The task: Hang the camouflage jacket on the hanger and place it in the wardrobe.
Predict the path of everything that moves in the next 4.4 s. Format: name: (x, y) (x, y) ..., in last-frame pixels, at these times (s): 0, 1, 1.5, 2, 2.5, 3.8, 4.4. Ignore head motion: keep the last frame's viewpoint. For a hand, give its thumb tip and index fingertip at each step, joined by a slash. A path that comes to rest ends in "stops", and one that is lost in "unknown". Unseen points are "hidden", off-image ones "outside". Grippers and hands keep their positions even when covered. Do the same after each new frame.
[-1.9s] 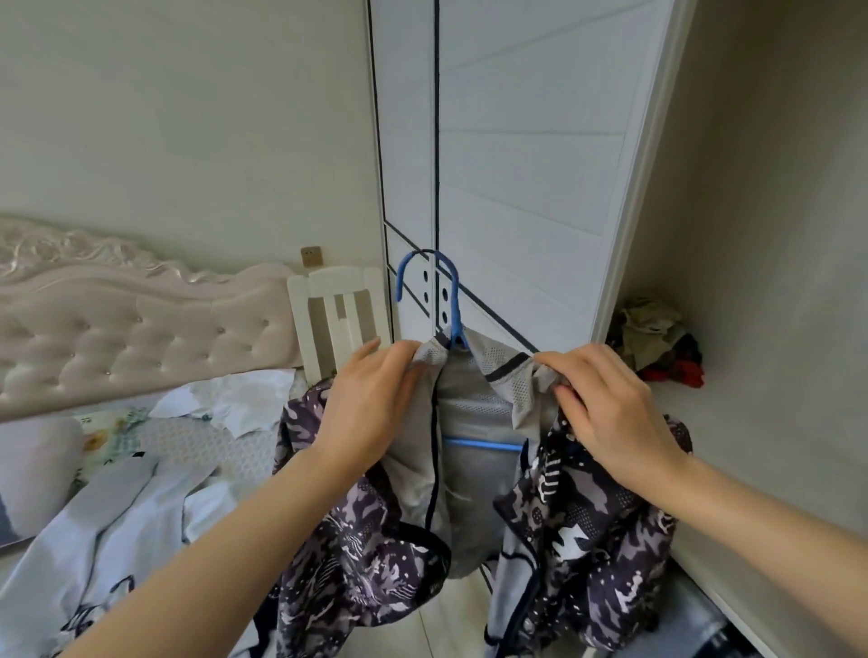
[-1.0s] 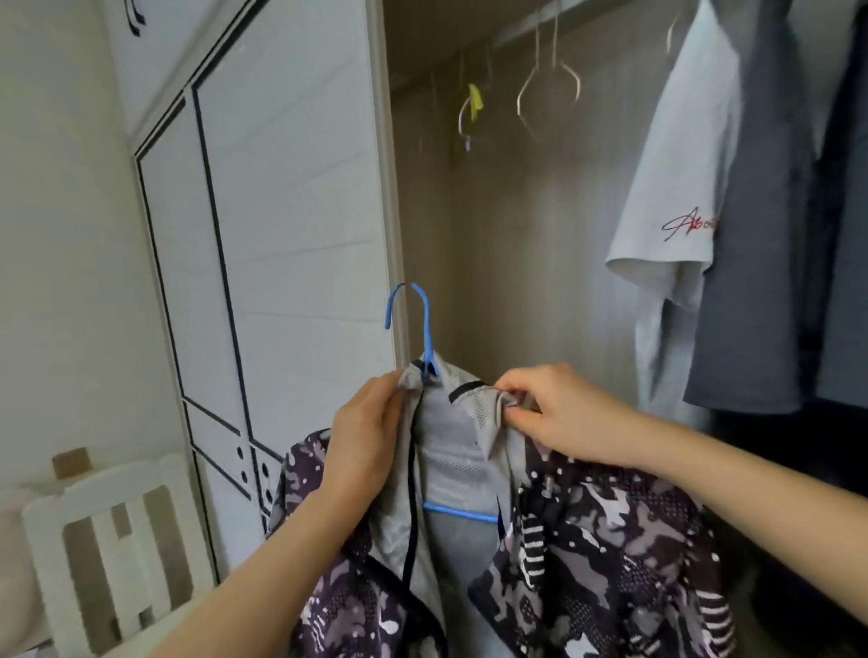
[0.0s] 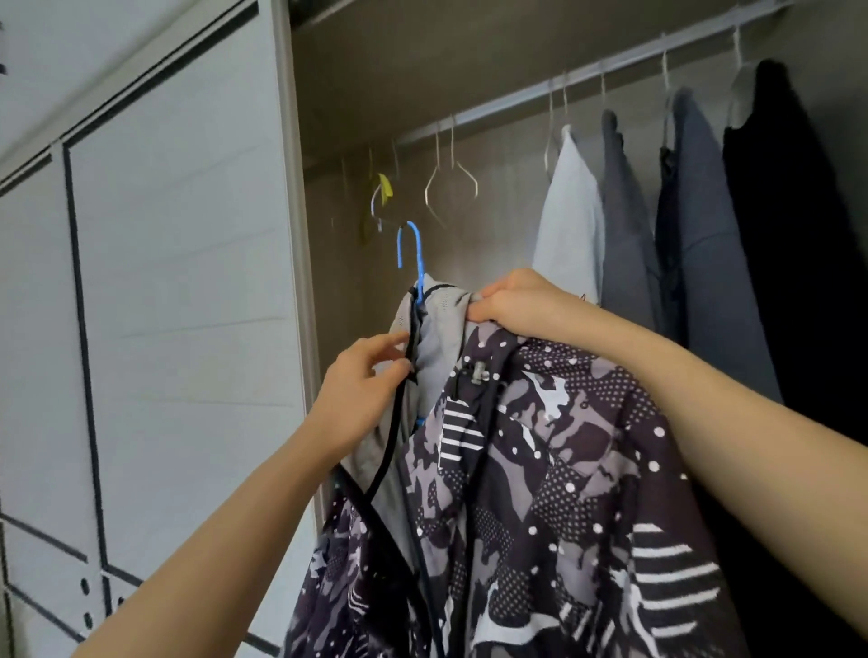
camouflage jacket: (522, 488) (534, 376) (515, 360) (486, 331) (499, 302) (499, 309) (498, 324)
blue hanger: (420, 292) (481, 217) (479, 182) (463, 142) (475, 131) (488, 120) (478, 136)
left hand: (403, 359)/(412, 330) (507, 281)/(507, 247) (504, 293)/(497, 238) (499, 293)/(460, 237) (487, 292)/(475, 231) (466, 290)/(455, 233) (479, 323)/(475, 265)
right hand: (463, 316)/(468, 322) (513, 216)/(521, 216) (497, 186)/(506, 187) (488, 149)/(487, 153) (504, 138)/(497, 146) (496, 131)/(512, 118) (492, 153)/(499, 157)

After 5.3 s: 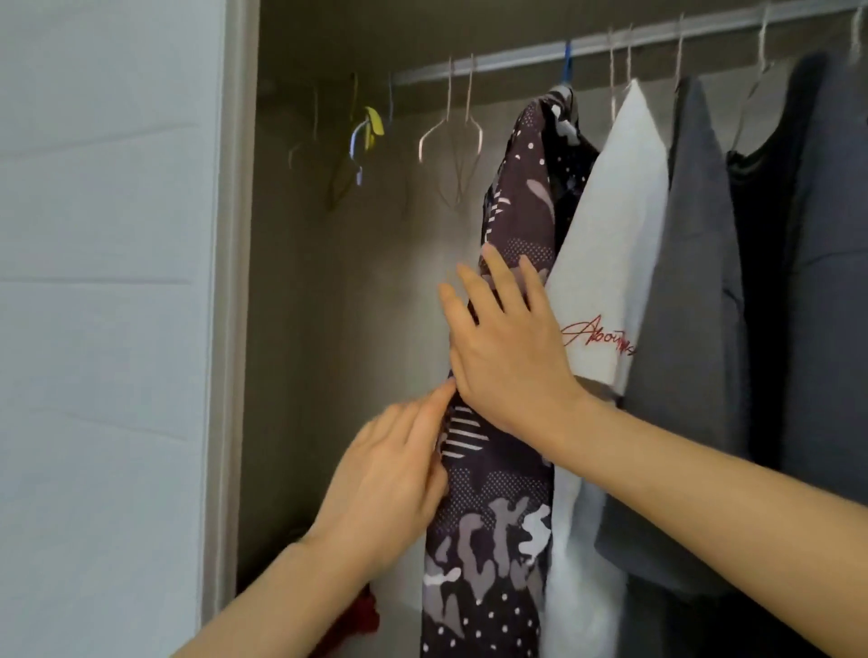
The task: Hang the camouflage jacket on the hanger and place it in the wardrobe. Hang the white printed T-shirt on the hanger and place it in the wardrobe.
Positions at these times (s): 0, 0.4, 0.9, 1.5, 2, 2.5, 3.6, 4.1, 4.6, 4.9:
left hand: (440, 456)/(457, 377) (289, 614)/(303, 523) unknown
right hand: (460, 342)/(456, 285) (405, 492)/(386, 427) outside unknown

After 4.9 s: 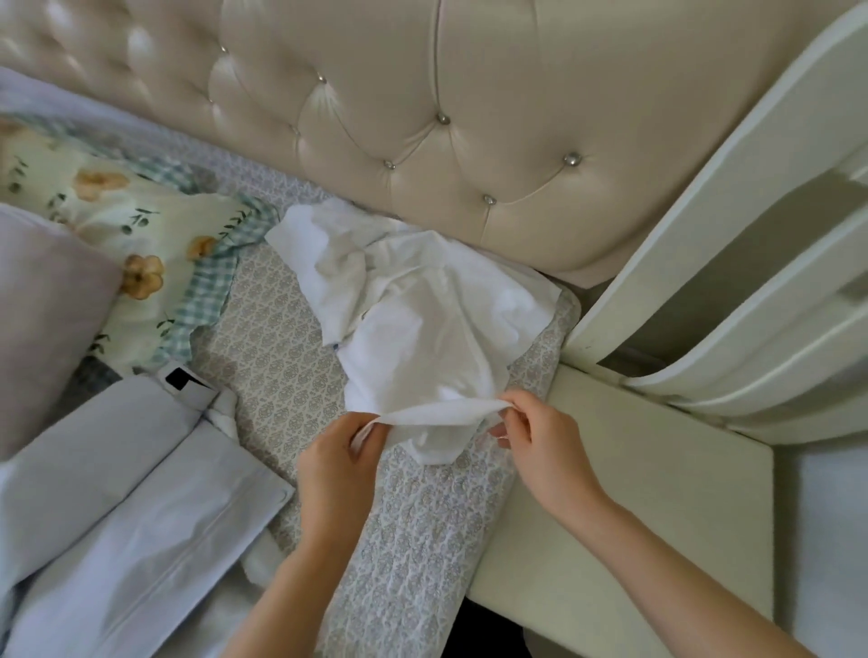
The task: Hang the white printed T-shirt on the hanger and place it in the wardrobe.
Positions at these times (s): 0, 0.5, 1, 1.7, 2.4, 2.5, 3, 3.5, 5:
white printed T-shirt: (414, 319) (417, 351) (754, 302) outside hidden hidden hidden hidden hidden
left hand: (384, 421)/(392, 420) (406, 394)/(417, 401) unknown
right hand: (504, 410)/(485, 412) (617, 412)/(601, 396) (603, 510)/(656, 462) unknown

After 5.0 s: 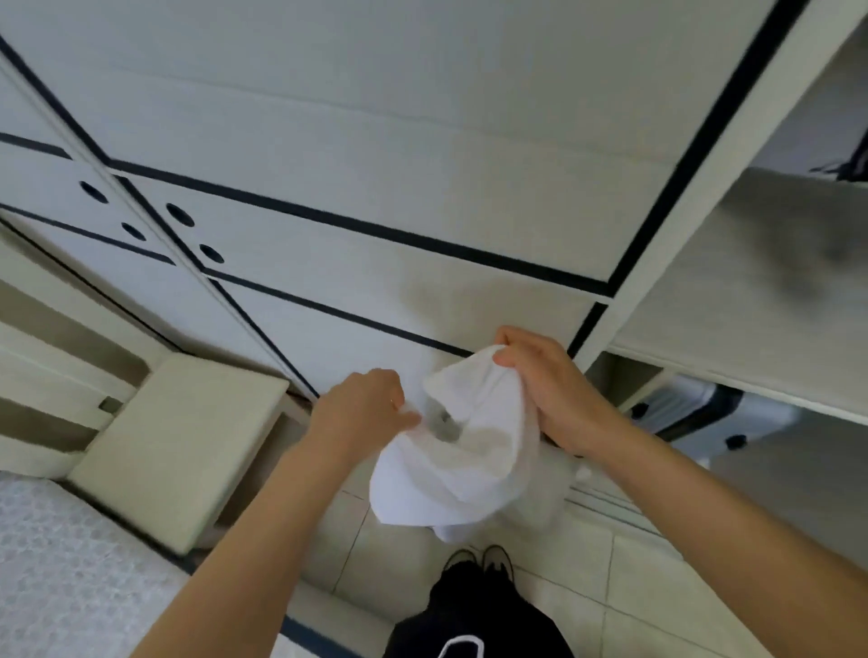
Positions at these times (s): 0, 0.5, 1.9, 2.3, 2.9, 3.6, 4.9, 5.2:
white printed T-shirt: (461, 448) (638, 509) outside outside outside outside hidden hidden
left hand: (419, 412)/(399, 402) (631, 416)/(625, 430) (691, 493)/(677, 493) (738, 471)/(707, 466) outside unknown
right hand: (494, 358)/(516, 370) (746, 426)/(760, 446) outside outside outside unknown

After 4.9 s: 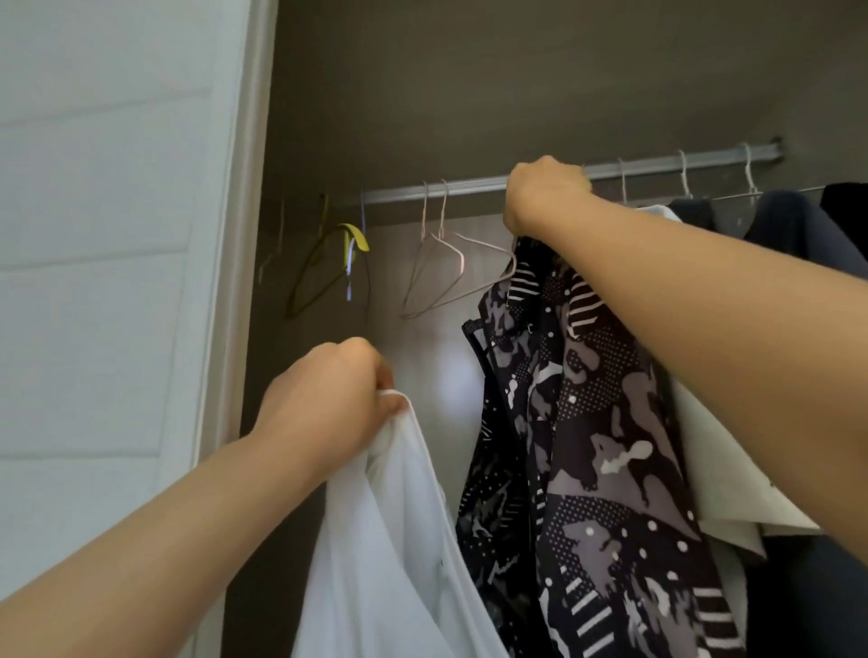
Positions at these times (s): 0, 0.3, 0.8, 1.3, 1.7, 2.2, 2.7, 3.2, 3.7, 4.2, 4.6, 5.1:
white printed T-shirt: (387, 556) (380, 547) (378, 544) (383, 544) (394, 572) outside hidden hidden hidden hidden hidden hidden
pink wire hanger: hidden hidden (573, 208) (563, 196) (551, 163) (535, 156) (851, 290) hidden hidden hidden hidden hidden
left hand: (405, 390)/(388, 404) (401, 392)/(386, 402) (401, 396)/(387, 404) (406, 394)/(390, 395) (410, 388)/(394, 397) (422, 391)/(407, 396) (361, 591)/outside unknown
right hand: (527, 210)/(534, 196) (532, 211)/(535, 201) (603, 244)/(608, 227) (609, 220)/(611, 211) (598, 190)/(601, 188) (558, 243)/(550, 254) outside unknown

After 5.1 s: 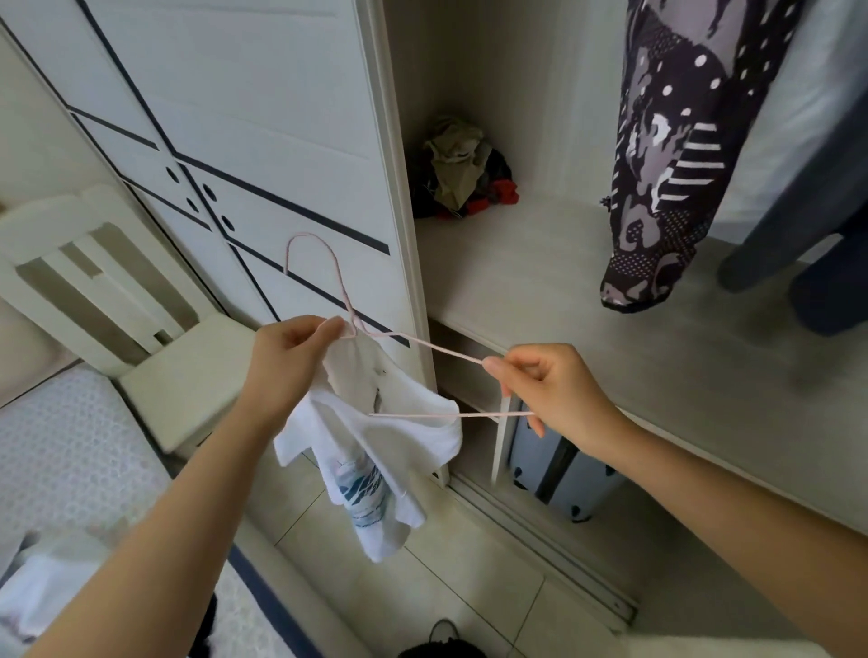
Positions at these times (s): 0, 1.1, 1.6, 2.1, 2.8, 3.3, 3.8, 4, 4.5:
white printed T-shirt: (366, 448) (372, 509) (350, 479) (373, 510) (404, 515) (421, 509) (424, 504) (425, 508) (412, 499)
pink wire hanger: (373, 369) (385, 421) (345, 404) (345, 460) (396, 469) (429, 459) (455, 430) (434, 449) (396, 426)
left hand: (344, 318)/(348, 341) (372, 405)/(382, 405) (330, 391)/(342, 383) (334, 446)/(337, 443) (388, 454)/(391, 453) (397, 443)/(403, 439) (339, 435)/(342, 442) (352, 445)/(357, 450) (326, 429)/(338, 434)
right hand: (486, 358)/(505, 394) (493, 479)/(480, 468) (456, 509)/(424, 450) (507, 506)/(502, 477) (463, 491)/(446, 487) (478, 474)/(468, 450) (547, 446)/(538, 435) (532, 453)/(520, 439) (538, 452)/(524, 422)

